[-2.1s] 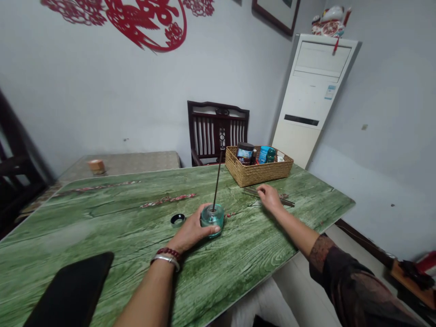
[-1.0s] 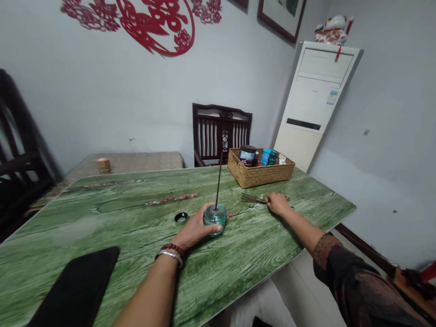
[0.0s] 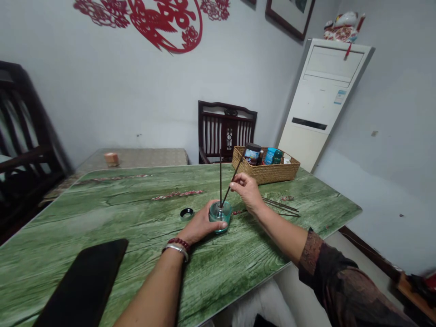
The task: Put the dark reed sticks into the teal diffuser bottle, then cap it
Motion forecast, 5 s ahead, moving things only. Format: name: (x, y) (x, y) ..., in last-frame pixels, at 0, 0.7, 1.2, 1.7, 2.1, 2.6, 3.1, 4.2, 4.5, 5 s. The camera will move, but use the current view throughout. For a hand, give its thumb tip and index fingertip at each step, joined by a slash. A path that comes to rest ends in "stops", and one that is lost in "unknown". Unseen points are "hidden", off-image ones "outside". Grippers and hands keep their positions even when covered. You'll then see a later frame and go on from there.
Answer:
dark reed stick: (234, 178) (217, 179) stops
dark reed stick: hidden (268, 211) (260, 185) (242, 169) (227, 179) (218, 178) stops
dark reed stick: hidden hidden hidden hidden hidden hidden (271, 201) (243, 164) (228, 179) (224, 178)
right hand: (228, 184)/(232, 184) (271, 211)/(270, 213) (260, 184)/(259, 181) (239, 169)/(242, 166) (223, 188)/(227, 186) (263, 188)/(261, 188) (276, 202)/(274, 202) (237, 173)/(242, 171) (225, 185)/(230, 183) (264, 190)/(262, 191)

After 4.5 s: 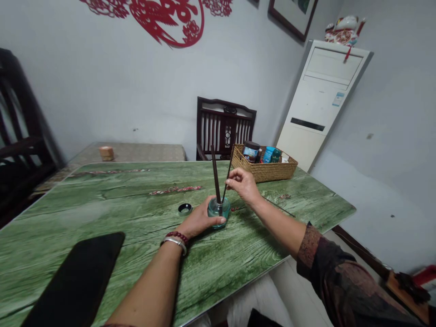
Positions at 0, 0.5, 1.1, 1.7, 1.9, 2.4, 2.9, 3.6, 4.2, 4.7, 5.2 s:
teal glass diffuser bottle: (219, 213) (219, 213) (219, 213) (219, 213) (219, 213) (219, 213) (219, 213) (219, 213) (219, 213) (219, 212) (214, 186)
dark reed stick: (215, 174) (215, 174) (215, 174) (215, 174) (215, 174) (215, 174) (215, 174) (215, 174) (215, 174) (216, 175) (206, 155)
dark reed stick: (216, 174) (216, 174) (216, 174) (216, 174) (216, 174) (216, 174) (216, 174) (216, 174) (216, 174) (217, 175) (208, 155)
dark reed stick: (217, 174) (217, 174) (217, 174) (217, 174) (217, 174) (217, 174) (217, 174) (217, 174) (217, 174) (217, 175) (208, 155)
dark reed stick: (228, 175) (224, 174) (224, 174) (224, 174) (224, 174) (224, 174) (224, 174) (224, 174) (224, 174) (223, 174) (211, 155)
dark reed stick: hidden hidden (268, 191) (243, 163) (233, 173) (231, 175) (231, 175) (231, 175) (231, 175) (229, 176) (219, 155)
dark reed stick: hidden (263, 206) (263, 206) (263, 206) (263, 206) (263, 206) (264, 207) (263, 162) (229, 172) (223, 175) (212, 156)
left hand: (226, 219)/(222, 200) (225, 219)/(223, 201) (225, 219)/(223, 201) (226, 220)/(222, 201) (226, 220)/(223, 201) (225, 219)/(223, 200) (225, 219)/(222, 200) (225, 219)/(223, 201) (226, 220)/(223, 200) (225, 220)/(220, 200) (218, 191)/(211, 180)
right hand: (225, 181)/(229, 180) (262, 188)/(260, 189) (268, 191)/(266, 191) (239, 166)/(241, 166) (231, 173)/(234, 172) (249, 188)/(248, 188) (271, 209)/(269, 210) (259, 167)/(262, 167) (225, 185)/(227, 187) (233, 195)/(233, 198) (236, 201)/(235, 202)

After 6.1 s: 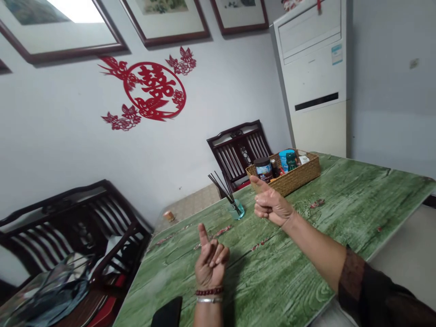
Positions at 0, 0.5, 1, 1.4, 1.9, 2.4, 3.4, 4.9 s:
teal glass diffuser bottle: (237, 211) (237, 211) (238, 210) (257, 245) (262, 257) (262, 257) (258, 256) (246, 253)
silver and black ring cap: (221, 255) (221, 255) (221, 255) (221, 255) (223, 254) (243, 238) (254, 247) (242, 247)
dark reed stick: (221, 190) (221, 190) (221, 188) (236, 210) (253, 210) (286, 213) hidden hidden
dark reed stick: (223, 189) (223, 189) (223, 187) (237, 209) (254, 210) (286, 213) hidden hidden
dark reed stick: (223, 188) (223, 188) (224, 187) (239, 208) (255, 209) (286, 213) hidden hidden
dark reed stick: (225, 187) (225, 187) (225, 186) (241, 206) (255, 209) (286, 213) hidden hidden
dark reed stick: (228, 186) (228, 186) (230, 185) (249, 205) (257, 209) (286, 213) hidden hidden
dark reed stick: (225, 187) (225, 187) (228, 186) (243, 205) (256, 209) (286, 213) hidden hidden
left hand: (215, 247)/(203, 226) (214, 237)/(212, 226) (246, 205)/(236, 201) (265, 246)/(256, 231) (233, 250)/(229, 241) (247, 245)/(238, 238) (257, 253)/(252, 241) (248, 250)/(241, 243)
right hand: (258, 207)/(250, 184) (261, 227)/(252, 213) (258, 214)/(258, 214) (246, 230)/(248, 212) (243, 210)/(248, 220) (281, 217)/(286, 213) (261, 277)/(253, 245) (243, 270)/(244, 244)

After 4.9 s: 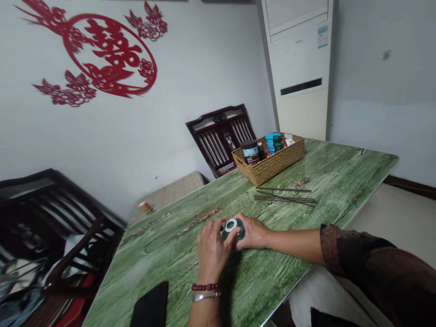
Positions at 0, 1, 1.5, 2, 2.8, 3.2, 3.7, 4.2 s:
left hand: (237, 227)/(230, 222) (234, 229)/(231, 219) (198, 263)/(201, 283) (224, 264)/(214, 286) (231, 231)/(230, 213) (233, 230)/(228, 213) (199, 224)/(217, 209) (201, 223)/(218, 209)
right hand: (232, 248)/(232, 223) (229, 248)/(229, 223) (258, 203)/(267, 214) (256, 243)/(276, 243) (237, 252)/(226, 225) stops

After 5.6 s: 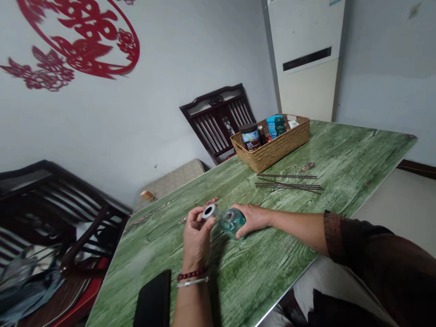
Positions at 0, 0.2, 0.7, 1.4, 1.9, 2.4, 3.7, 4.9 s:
silver and black ring cap: (209, 211) (193, 217) (193, 231) (191, 234) stops
dark reed stick: hidden hidden hidden hidden (280, 175) (221, 180) (213, 190) (213, 190)
dark reed stick: hidden hidden hidden hidden hidden hidden (285, 175) (211, 194)
left hand: (216, 216)/(206, 208) (202, 216)/(194, 209) (205, 217)/(198, 213) (241, 229)/(232, 206) stops
right hand: (238, 240)/(229, 214) (237, 241)/(229, 214) (234, 211)/(231, 198) (286, 175)/(287, 176) (274, 172)/(270, 171) (219, 184)/(224, 179) (288, 171)/(289, 172) (223, 204)/(227, 199)

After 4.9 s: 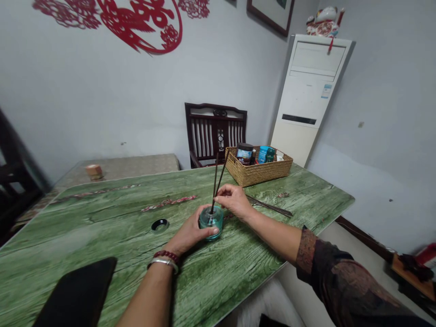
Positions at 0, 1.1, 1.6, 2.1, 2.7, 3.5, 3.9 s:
dark reed stick: (220, 182) (228, 185) stops
dark reed stick: hidden (261, 202) (259, 180) (227, 178) (225, 185) stops
right hand: (214, 199)/(218, 197) (264, 200)/(263, 203) (257, 179)/(256, 176) (224, 179)/(228, 177) (227, 193)/(224, 192) (268, 202)/(269, 204) (270, 202)/(267, 203)

